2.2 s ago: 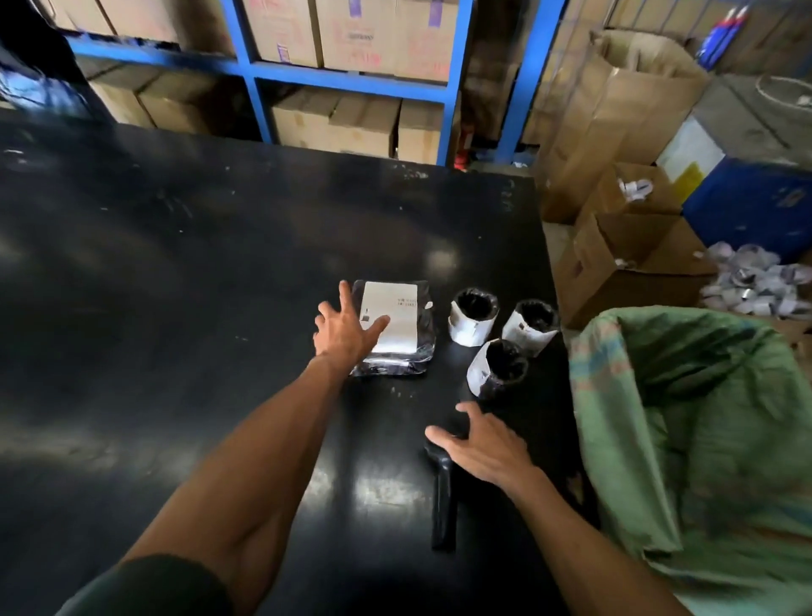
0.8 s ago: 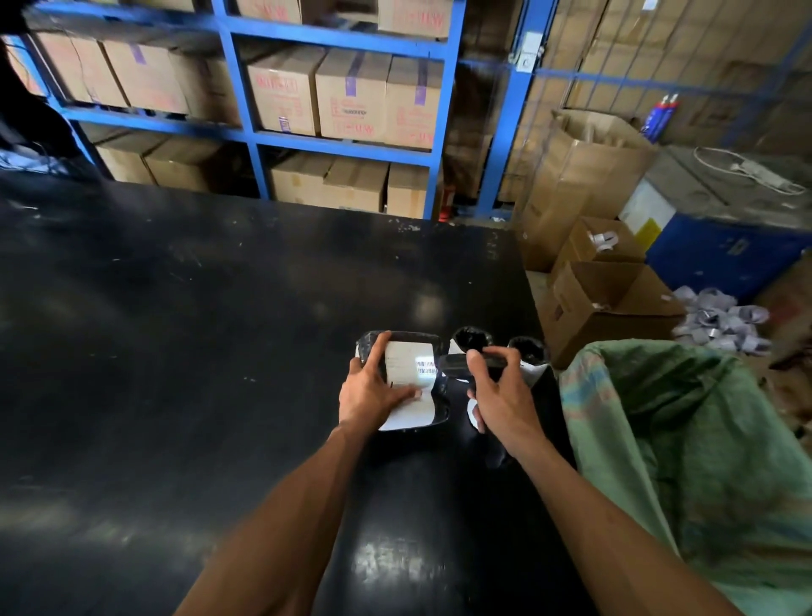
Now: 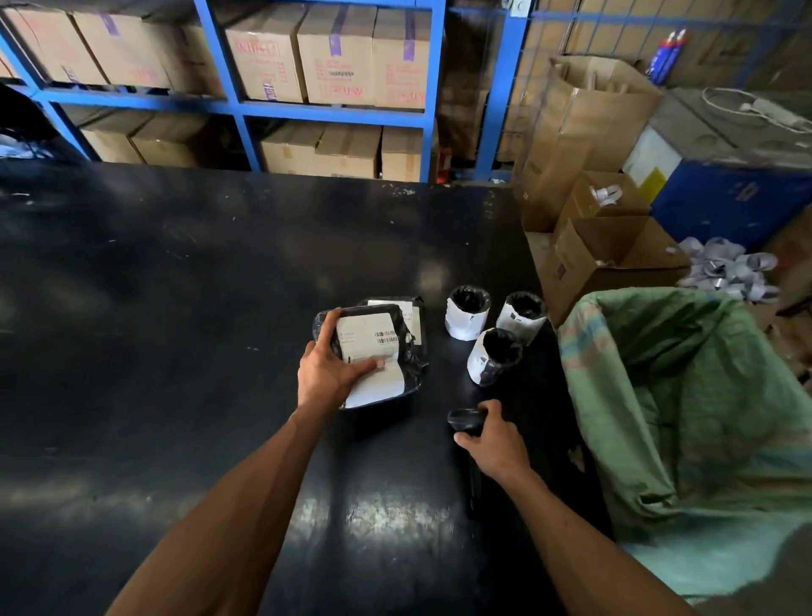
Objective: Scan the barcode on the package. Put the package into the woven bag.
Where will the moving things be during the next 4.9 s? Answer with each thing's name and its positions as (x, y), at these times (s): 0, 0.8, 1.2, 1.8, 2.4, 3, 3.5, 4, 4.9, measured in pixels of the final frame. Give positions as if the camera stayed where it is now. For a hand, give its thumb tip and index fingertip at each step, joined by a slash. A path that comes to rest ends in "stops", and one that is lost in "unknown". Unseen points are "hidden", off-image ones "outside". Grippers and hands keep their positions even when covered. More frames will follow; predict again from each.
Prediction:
black handheld barcode scanner: (471, 450) (469, 452) (469, 452) (469, 452) (469, 452) (469, 452) (469, 452) (470, 460) (456, 347)
flat black package with white label: (368, 357) (555, 338) (684, 357) (613, 374) (606, 383) (629, 385) stops
flat black package with white label: (398, 323) (398, 323) (398, 323) (398, 323) (398, 323) (398, 323) (398, 323) (391, 333) (391, 343)
left hand: (385, 362)/(344, 310) (556, 354)/(521, 289) (671, 311)/(638, 287) (625, 316)/(589, 294) (622, 314)/(595, 291) (528, 290)/(508, 290) (406, 326)/(374, 312) (389, 337)/(352, 315) (402, 345)/(375, 305)
right hand: (455, 435)/(480, 413) (582, 315)/(591, 300) (712, 340)/(707, 333) (623, 354)/(624, 348) (612, 363)/(629, 360) (633, 304)/(648, 292) (499, 360)/(511, 331) (454, 461)/(474, 410) (445, 311)/(450, 310)

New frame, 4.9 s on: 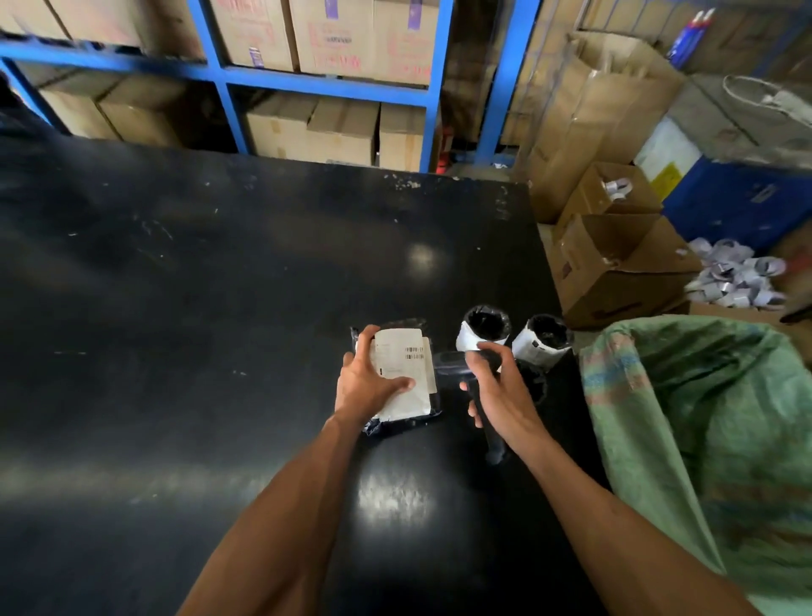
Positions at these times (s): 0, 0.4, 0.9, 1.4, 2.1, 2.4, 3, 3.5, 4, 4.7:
black handheld barcode scanner: (478, 391) (504, 396) (527, 425) (515, 493) (498, 519) stops
flat black package with white label: (398, 375) (414, 386) (419, 402) (394, 436) (462, 457) (617, 434) (758, 445) (657, 492) (660, 508) (648, 501)
left hand: (414, 382)/(382, 332) (431, 398)/(397, 336) (436, 412)/(404, 347) (414, 441)/(368, 385) (475, 454)/(434, 399) (625, 418)/(591, 373) (698, 376)/(645, 347) unknown
right hand: (468, 353)/(472, 348) (499, 353)/(502, 352) (508, 396)/(521, 376) (508, 494)/(529, 458) (535, 468)/(563, 437) (653, 420)/(666, 391) (807, 440)/outside (685, 474)/(691, 456) (674, 551)/(657, 452) (645, 534)/(618, 445)

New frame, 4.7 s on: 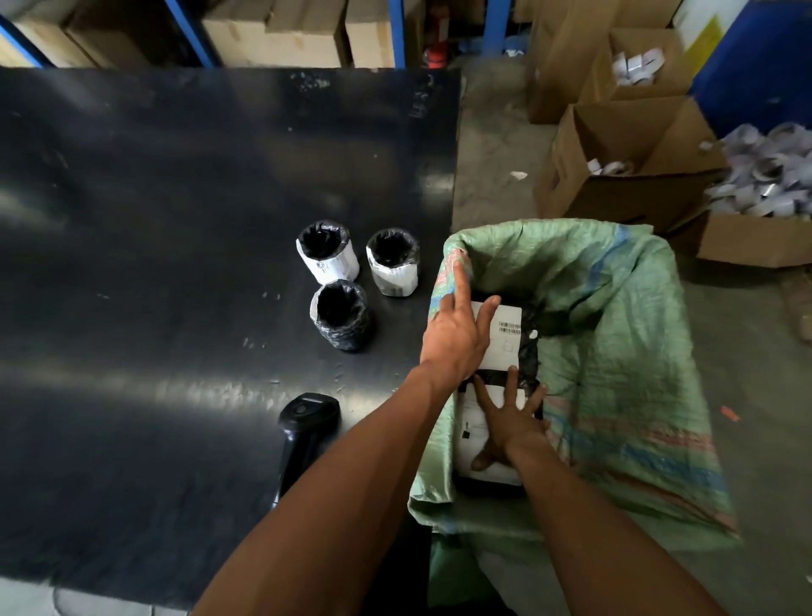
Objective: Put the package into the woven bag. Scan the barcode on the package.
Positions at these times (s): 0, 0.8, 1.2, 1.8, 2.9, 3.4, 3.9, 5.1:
black handheld barcode scanner: (302, 441) (302, 441) (305, 446) (329, 415) (282, 352) (252, 363) (251, 359) (337, 442)
flat black package with white label: (495, 432) (501, 448) stops
black cylindrical package with white label: (341, 315) (341, 315) (344, 325) (281, 264) (244, 297) (215, 316) (210, 318) (228, 343)
left hand: (499, 299)/(454, 260) (336, 307)/(340, 243) (314, 326)/(372, 307) (261, 241)/(278, 226) (222, 327)/(256, 273) (187, 344)/(237, 293) (187, 343)/(235, 293) (222, 372)/(247, 309)
right hand: (473, 464)/(476, 374) (386, 349)/(403, 323) (263, 454)/(321, 402) (297, 408)/(313, 363) (225, 348)/(246, 294) (206, 367)/(208, 317) (210, 359)/(199, 321) (301, 444)/(339, 403)

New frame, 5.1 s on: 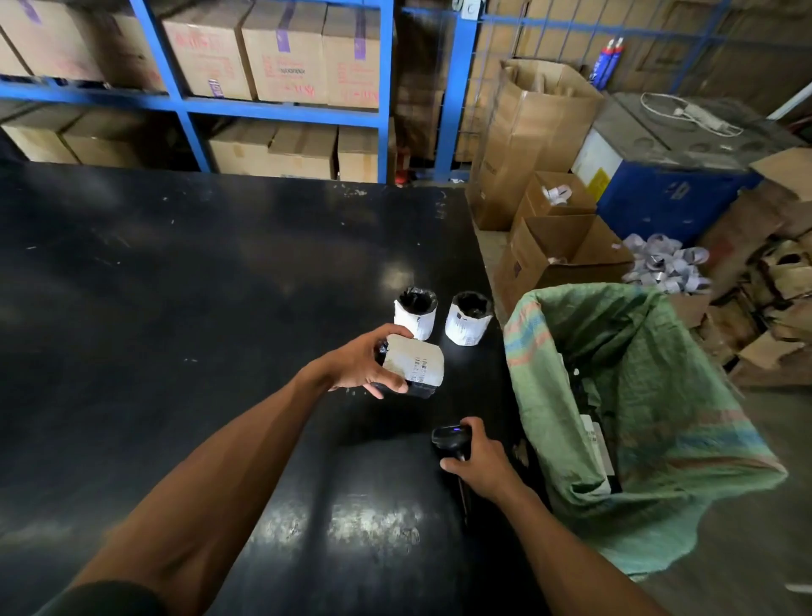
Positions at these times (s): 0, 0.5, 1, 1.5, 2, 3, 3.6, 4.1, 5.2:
black handheld barcode scanner: (458, 466) (459, 473) (459, 473) (459, 473) (459, 473) (459, 473) (459, 473) (458, 451) (454, 338)
black cylindrical package with white label: (410, 366) (469, 321) (603, 329) (582, 381) (557, 388) (580, 374) (585, 382) stops
black cylindrical package with white label: (415, 312) (415, 312) (415, 312) (415, 312) (415, 312) (415, 312) (415, 312) (415, 312) (367, 318)
left hand: (404, 391)/(415, 341) (491, 346)/(477, 297) (593, 350)/(564, 294) (546, 315)/(513, 310) (547, 313)/(522, 311) (563, 320)/(533, 299) (429, 326)/(414, 297) (415, 339)/(440, 292) (376, 338)/(361, 300)
right hand: (443, 463)/(461, 426) (496, 324)/(503, 322) (618, 321)/(647, 301) (596, 379)/(612, 350) (565, 383)/(577, 367) (592, 363)/(596, 350) (509, 350)/(519, 326) (442, 435)/(468, 400) (433, 314)/(442, 304)

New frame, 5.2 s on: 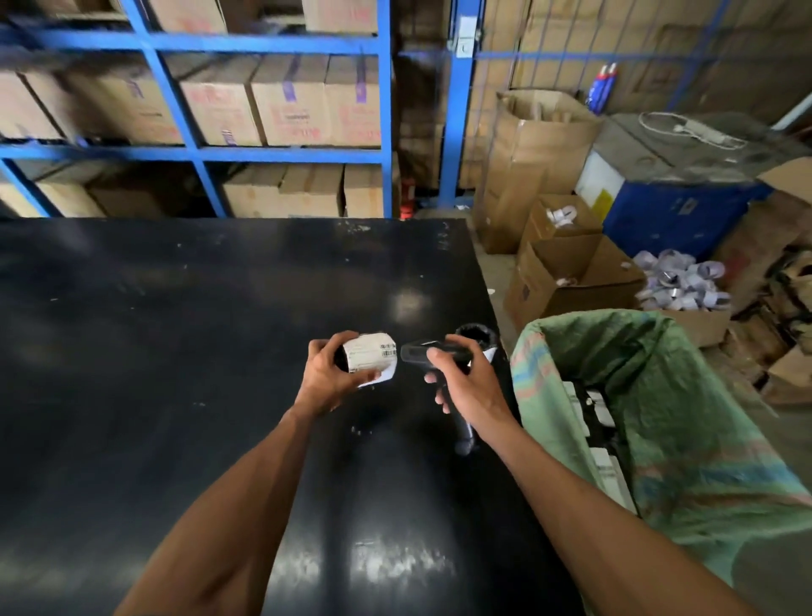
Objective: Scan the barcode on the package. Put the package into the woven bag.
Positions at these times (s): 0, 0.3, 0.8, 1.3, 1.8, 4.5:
black handheld barcode scanner: (452, 378) (461, 386) (461, 399) (491, 478) (487, 497) (487, 497)
black cylindrical package with white label: (367, 358) (372, 364) (372, 371) (390, 402) (436, 380) (617, 447)
left hand: (377, 378)/(360, 340) (384, 385)/(363, 348) (382, 391)/(363, 353) (401, 416)/(382, 381) (463, 406)/(428, 363) (578, 364)/(546, 333)
right hand: (429, 354)/(440, 342) (439, 360)/(453, 349) (433, 382)/(456, 361) (477, 471)/(511, 453) (480, 404)/(502, 392) (597, 385)/(609, 377)

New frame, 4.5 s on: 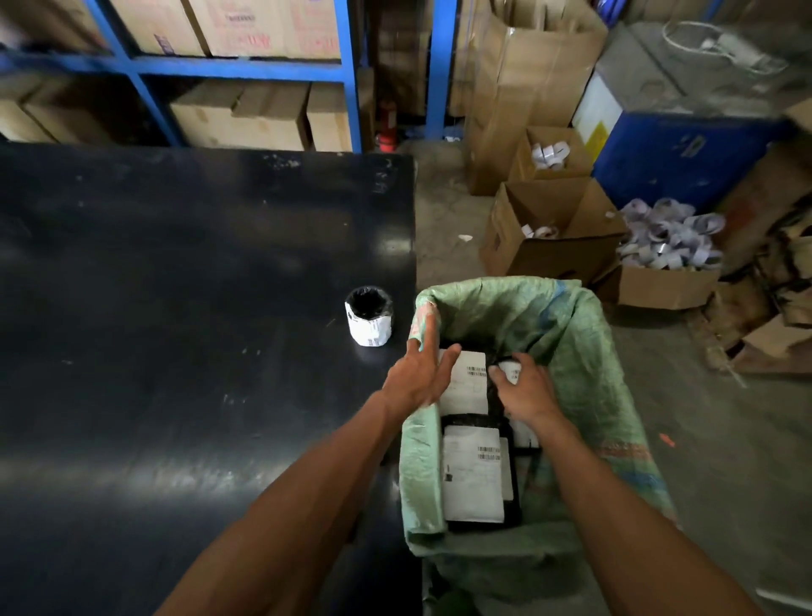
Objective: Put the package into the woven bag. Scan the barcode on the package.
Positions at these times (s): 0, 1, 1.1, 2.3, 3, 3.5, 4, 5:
black handheld barcode scanner: (367, 472) (367, 472) (367, 472) (352, 361) (333, 384) (326, 375) (332, 374) (377, 469)
black cylindrical package with white label: (369, 316) (369, 316) (369, 316) (245, 344) (235, 372) (241, 368) (247, 369) (261, 393)
left hand: (458, 346)/(432, 306) (347, 336)/(390, 293) (350, 330)/(396, 297) (250, 370)/(246, 317) (242, 392)/(234, 337) (247, 388)/(236, 334) (248, 389)/(239, 334) (263, 414)/(255, 361)
right hand: (491, 366)/(513, 356) (331, 421)/(381, 389) (324, 434)/(384, 399) (306, 352)/(332, 325) (288, 360)/(314, 353) (280, 355)/(307, 345) (291, 354)/(316, 345) (345, 473)/(381, 444)

